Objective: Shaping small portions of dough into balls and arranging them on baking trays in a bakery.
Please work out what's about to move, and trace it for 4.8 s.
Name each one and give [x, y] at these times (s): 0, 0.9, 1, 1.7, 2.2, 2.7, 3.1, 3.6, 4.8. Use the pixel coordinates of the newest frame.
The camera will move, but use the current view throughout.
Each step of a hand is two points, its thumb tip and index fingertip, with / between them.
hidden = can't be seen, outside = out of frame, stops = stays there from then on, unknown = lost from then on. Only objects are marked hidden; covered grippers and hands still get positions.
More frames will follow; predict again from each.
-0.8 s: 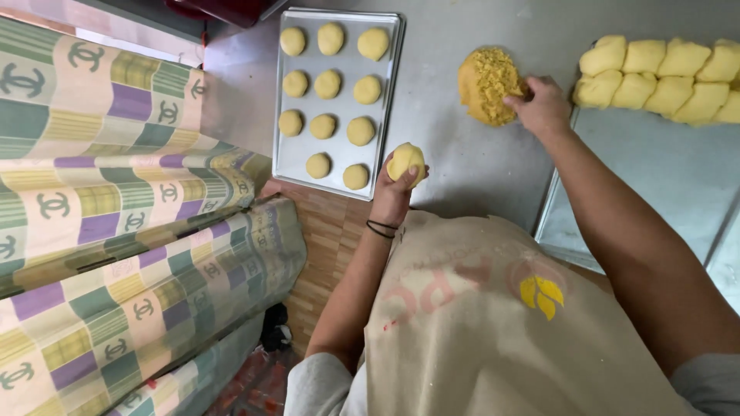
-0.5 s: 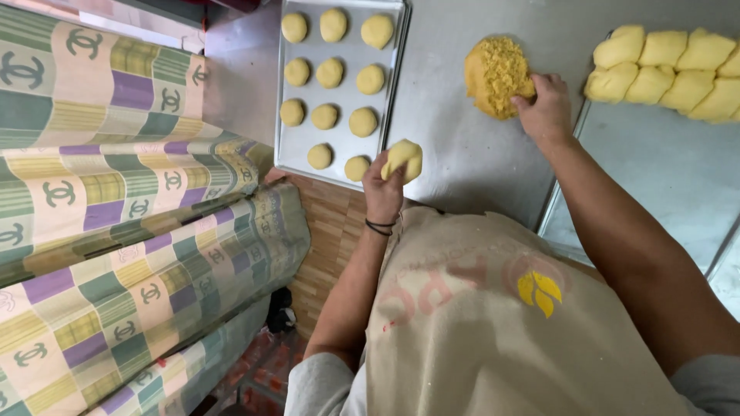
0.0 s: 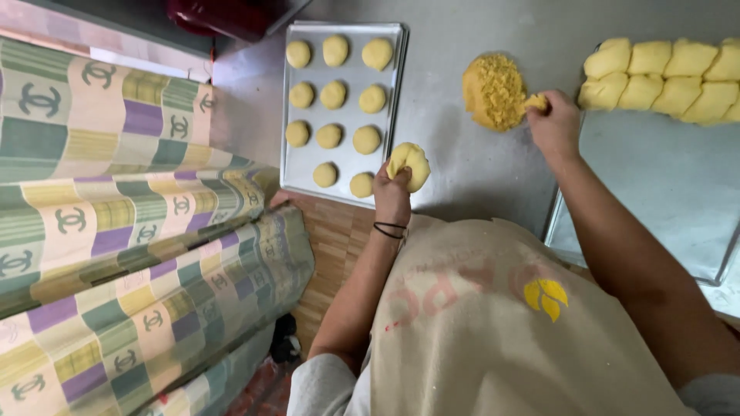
yellow dough ball: [408, 166] [382, 165] [379, 178] [387, 192] [467, 219] [492, 249] [483, 235] [456, 222] [479, 206]
pinch of yellow filling: [535, 103] [389, 170] hidden hidden hidden hidden hidden hidden hidden
left hand: [406, 170]/[400, 156] [387, 162]/[392, 135] [386, 183]/[394, 152] [405, 188]/[408, 156] [466, 197]/[466, 181] [474, 216]/[513, 210] [489, 215]/[492, 189] [456, 189]/[471, 180] [382, 221]/[381, 201]
right hand: [531, 108]/[539, 97] [411, 166]/[415, 153] [396, 173]/[403, 153] [387, 216]/[387, 191] [471, 230]/[472, 229] [505, 244]/[499, 234] [478, 248]/[497, 216] [473, 209]/[470, 196] [510, 164]/[510, 164]

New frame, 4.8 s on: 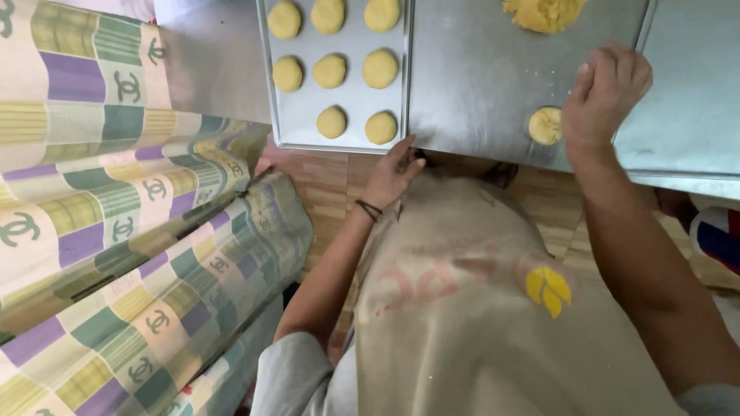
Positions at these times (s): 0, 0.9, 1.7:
yellow dough ball: [547, 125] [263, 128] [301, 110]
left hand: [423, 162]/[414, 138] [245, 154]/[242, 144] [297, 122]/[283, 108]
right hand: [595, 64]/[589, 65] [271, 136]/[253, 134] [413, 137]/[420, 124]

